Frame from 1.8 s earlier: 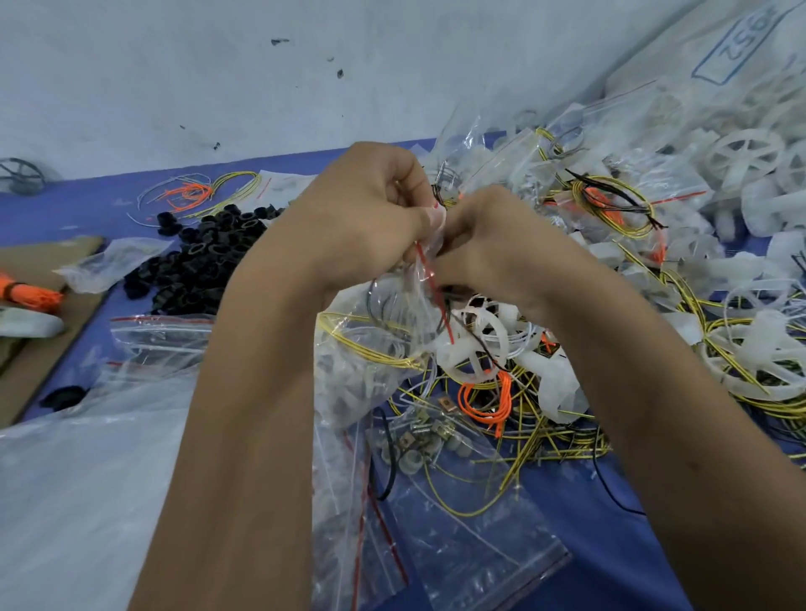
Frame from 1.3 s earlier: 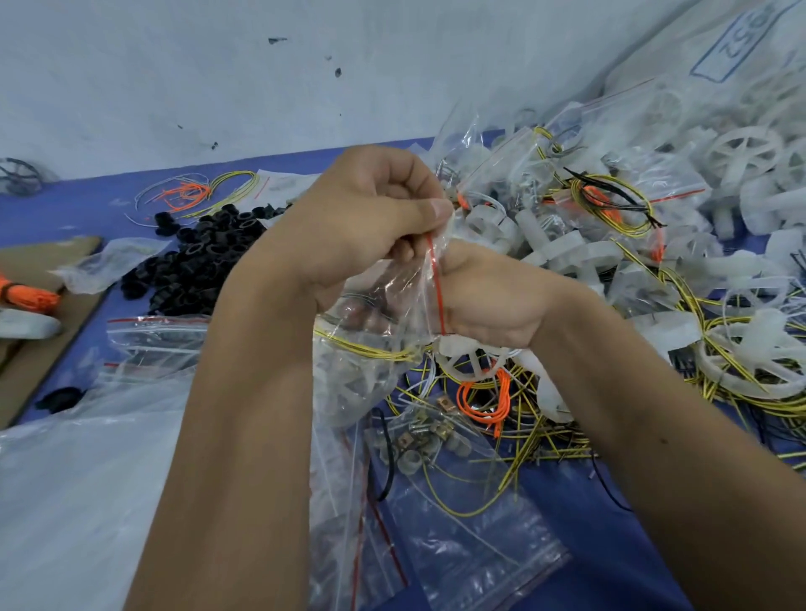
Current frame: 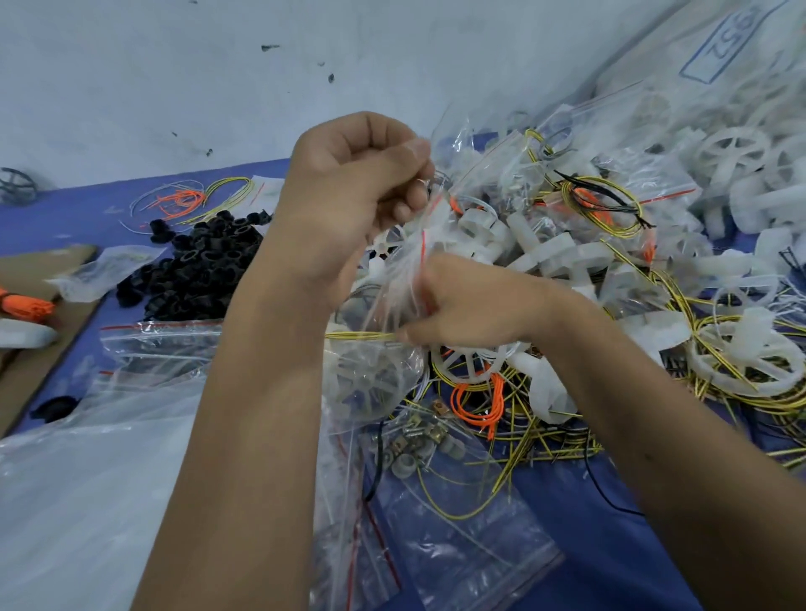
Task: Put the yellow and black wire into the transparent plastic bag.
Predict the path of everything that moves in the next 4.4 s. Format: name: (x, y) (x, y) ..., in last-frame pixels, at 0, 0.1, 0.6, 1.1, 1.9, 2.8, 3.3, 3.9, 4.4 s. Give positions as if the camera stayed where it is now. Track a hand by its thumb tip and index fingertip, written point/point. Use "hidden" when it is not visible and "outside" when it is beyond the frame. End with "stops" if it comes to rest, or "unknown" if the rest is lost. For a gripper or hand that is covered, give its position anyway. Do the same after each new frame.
clear zip bag with wheels and yellow wire: (375, 328) (375, 323) (387, 305) (443, 309) (422, 340) (421, 342) (418, 342) (420, 339) (416, 345)
black wire: (359, 309) (356, 308) (365, 311) (400, 334) hidden hidden hidden hidden hidden
left hand: (416, 156)/(415, 167) (377, 152)/(380, 175) (385, 229)/(375, 254) (414, 237)/(409, 244) (382, 235)/(388, 225) (405, 281)/(377, 192) (380, 289)/(392, 237) (396, 233)/(381, 211) (385, 248)/(374, 228)
right hand: (407, 331)/(441, 334) (409, 302)/(432, 312) (479, 219)/(470, 228) (534, 165)/(513, 198) (494, 244)/(519, 207) (506, 226)/(510, 224) (525, 214)/(521, 223) (515, 214)/(526, 208) (504, 234)/(508, 213)

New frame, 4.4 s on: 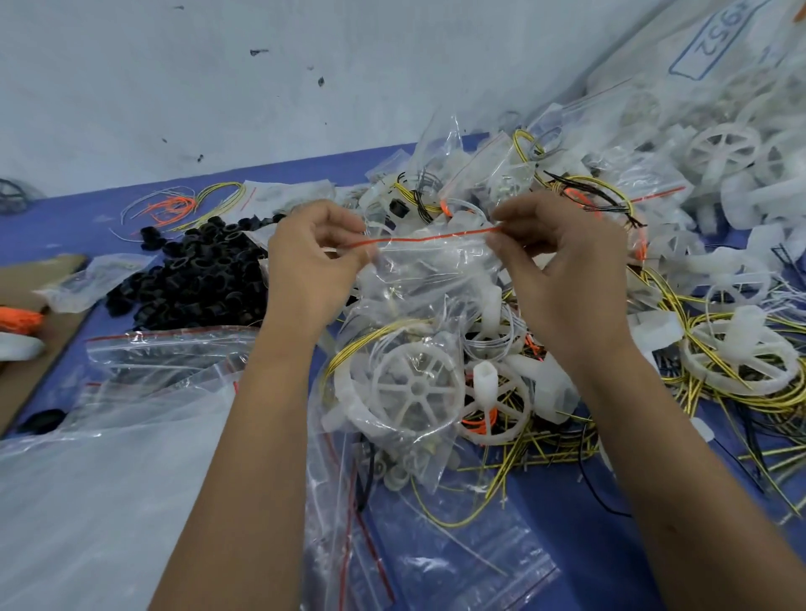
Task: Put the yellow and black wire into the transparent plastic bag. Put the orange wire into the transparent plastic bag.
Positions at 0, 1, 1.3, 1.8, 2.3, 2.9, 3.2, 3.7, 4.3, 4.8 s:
clear zip bag with wheels and yellow wire: (407, 350) (417, 363) stops
left hand: (374, 252)/(363, 232) (462, 246)/(462, 244) (465, 252)/(468, 251) (474, 261)/(473, 265) (464, 259)/(458, 256) (452, 265)/(453, 259) (463, 268)/(461, 260) (465, 259)/(464, 254) stops
right hand: (493, 237)/(496, 215) (506, 239)/(501, 240) (495, 246)/(487, 244) (484, 258)/(485, 259) (486, 259)/(488, 260) (479, 265)/(479, 257) (476, 266)/(479, 266) (480, 262)/(481, 264) (485, 262)/(488, 264) (486, 256)/(487, 261)

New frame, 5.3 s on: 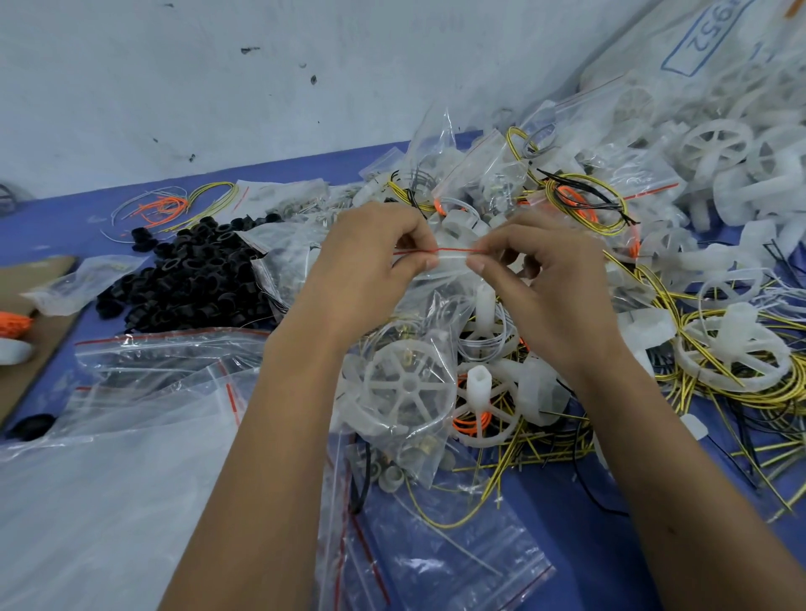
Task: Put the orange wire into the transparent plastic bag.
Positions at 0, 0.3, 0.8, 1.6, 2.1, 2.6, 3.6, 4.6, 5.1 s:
clear zip bag with wheels and yellow wire: (405, 359) (401, 352) (401, 349) (404, 351) (405, 350) (403, 350) (398, 346) (388, 341) (377, 336)
left hand: (432, 258)/(432, 256) (396, 252)/(391, 227) (358, 240)/(330, 221) (370, 239)/(348, 224) (372, 238)/(353, 226) (371, 229)/(364, 220) (360, 227)/(360, 227) (338, 222)/(341, 223) (326, 225)/(331, 223)
right hand: (474, 259)/(472, 258) (492, 250)/(490, 251) (484, 219)/(514, 187) (377, 237)/(382, 233) (377, 232)/(384, 233) (382, 226)/(388, 228) (387, 227)/(393, 228) (398, 227)/(401, 228) (407, 224)/(419, 228)

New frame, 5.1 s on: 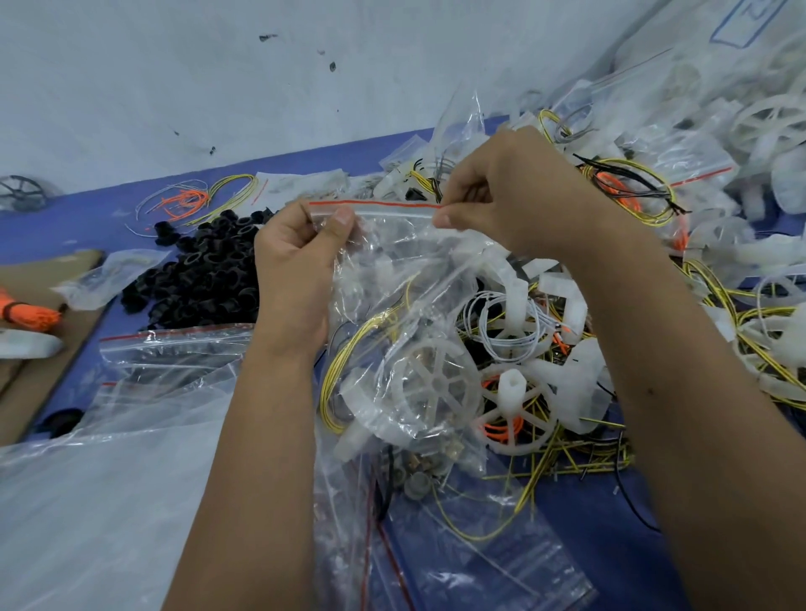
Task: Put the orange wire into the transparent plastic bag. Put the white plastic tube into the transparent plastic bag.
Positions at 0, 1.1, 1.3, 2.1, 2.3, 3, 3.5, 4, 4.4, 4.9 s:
clear zip bag with wheels and yellow wire: (401, 334) (384, 325) (381, 321) (405, 247) (417, 158) (384, 125) stops
clear zip bag with red strip: (176, 355) (176, 355) (176, 355) (176, 355) (176, 355) (176, 355) (148, 360) (314, 223) (387, 229) (393, 270)
left hand: (348, 217)/(353, 215) (319, 210)/(328, 217) (308, 207)/(320, 217) (288, 183)/(334, 230) (319, 134)/(345, 190) (326, 135)/(339, 157) (195, 180)/(238, 208) (231, 166)/(257, 200) (351, 210)/(343, 231) (379, 243)/(388, 249)
right hand: (434, 215)/(447, 220) (449, 209)/(466, 216) (457, 197)/(468, 205) (410, 224)/(438, 244) (425, 145)/(437, 149) (364, 161)/(351, 161) (260, 329)/(266, 335) (351, 184)/(360, 203) (431, 216)/(455, 261) (417, 214)/(412, 220)

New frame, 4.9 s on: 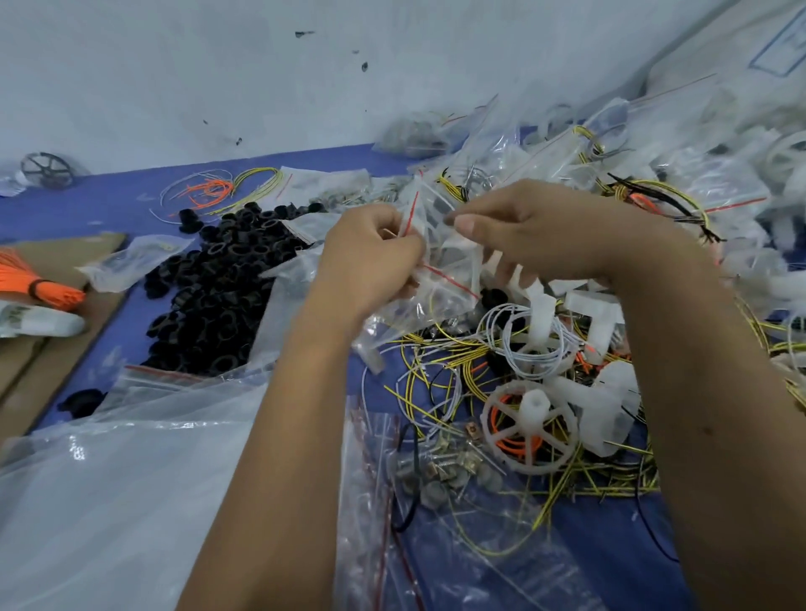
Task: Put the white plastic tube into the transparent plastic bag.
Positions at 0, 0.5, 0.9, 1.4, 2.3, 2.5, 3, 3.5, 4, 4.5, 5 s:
clear zip bag with red strip: (422, 277) (418, 286) (403, 300) (391, 294) (394, 299) (390, 302) (342, 262) (341, 285) (379, 286) (375, 286) (390, 296)
white plastic spoked wheel: (530, 423) (530, 423) (530, 423) (530, 423) (481, 220) (468, 274) (407, 293) (336, 315) (345, 314) (343, 317) (327, 316)
white plastic spoked wheel: (606, 407) (606, 407) (606, 407) (606, 407) (606, 407) (606, 407) (606, 407) (606, 407) (606, 407) (615, 374) (489, 235)
left hand: (409, 248)/(417, 255) (346, 204)/(344, 205) (447, 231)/(429, 231) (388, 235)/(385, 233) (414, 219)/(409, 242) (428, 207)/(410, 236) (454, 170)/(451, 207) (450, 149)/(463, 203) (526, 215)/(506, 254) (507, 230)/(494, 257) (423, 189)/(409, 218)
right hand: (452, 223)/(443, 228) (517, 250)/(486, 238) (459, 269)/(431, 184) (474, 290)/(517, 274) (519, 212)/(519, 202) (486, 256)/(493, 242) (457, 213)/(478, 236) (476, 254)/(446, 254) (569, 355)/(574, 339) (574, 328)/(572, 323) (505, 193)/(505, 216)

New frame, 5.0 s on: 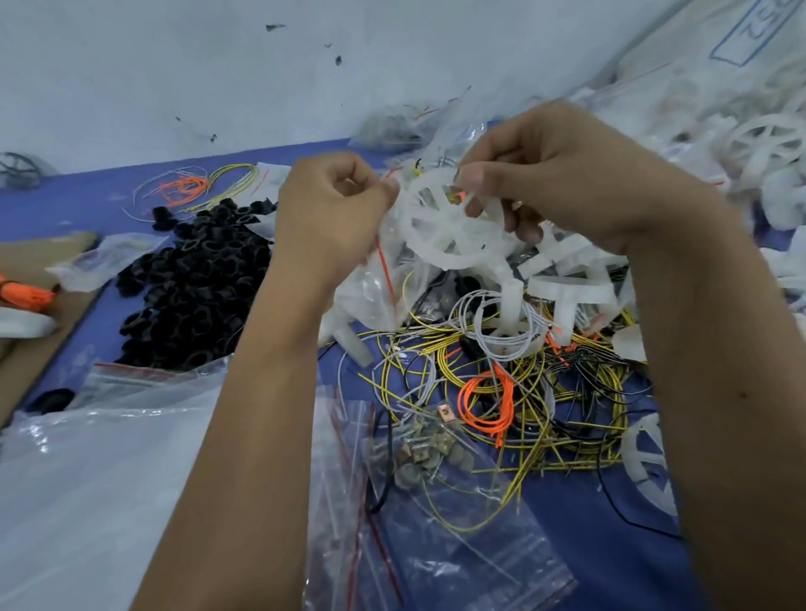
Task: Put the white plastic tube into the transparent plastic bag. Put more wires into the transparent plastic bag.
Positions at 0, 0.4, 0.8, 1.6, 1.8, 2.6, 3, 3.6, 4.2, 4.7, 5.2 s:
clear zip bag with red strip: (359, 283) (297, 278) (374, 274) (297, 274) (292, 275) (313, 272) (306, 270) (299, 268) (300, 263) (299, 264) (293, 263)
white plastic spoked wheel: (451, 220) (459, 238) (454, 188) hidden hidden hidden hidden hidden hidden hidden hidden
coiled white wire: (500, 325) (500, 325) (500, 325) (500, 325) (500, 325) (502, 329) (500, 303) (497, 264) (471, 165) (441, 237) (408, 294)
left hand: (389, 178)/(376, 207) (426, 186)/(414, 209) (378, 184)/(379, 213) (409, 149)/(401, 177) (402, 139)/(394, 168) (418, 208)/(416, 230) (409, 203)/(407, 224) (395, 193)/(393, 218) (396, 202)/(399, 214) (425, 200)/(424, 211) (419, 175)/(415, 192)
right hand: (467, 179)/(468, 202) (465, 196)/(487, 222) (457, 202)/(445, 213) (416, 221)/(406, 226) (407, 244)/(389, 246) (471, 295)/(485, 309) (450, 327)/(457, 304) (498, 252)/(510, 257) (496, 142)/(494, 154) (437, 246)/(436, 256) (413, 261)/(412, 273)

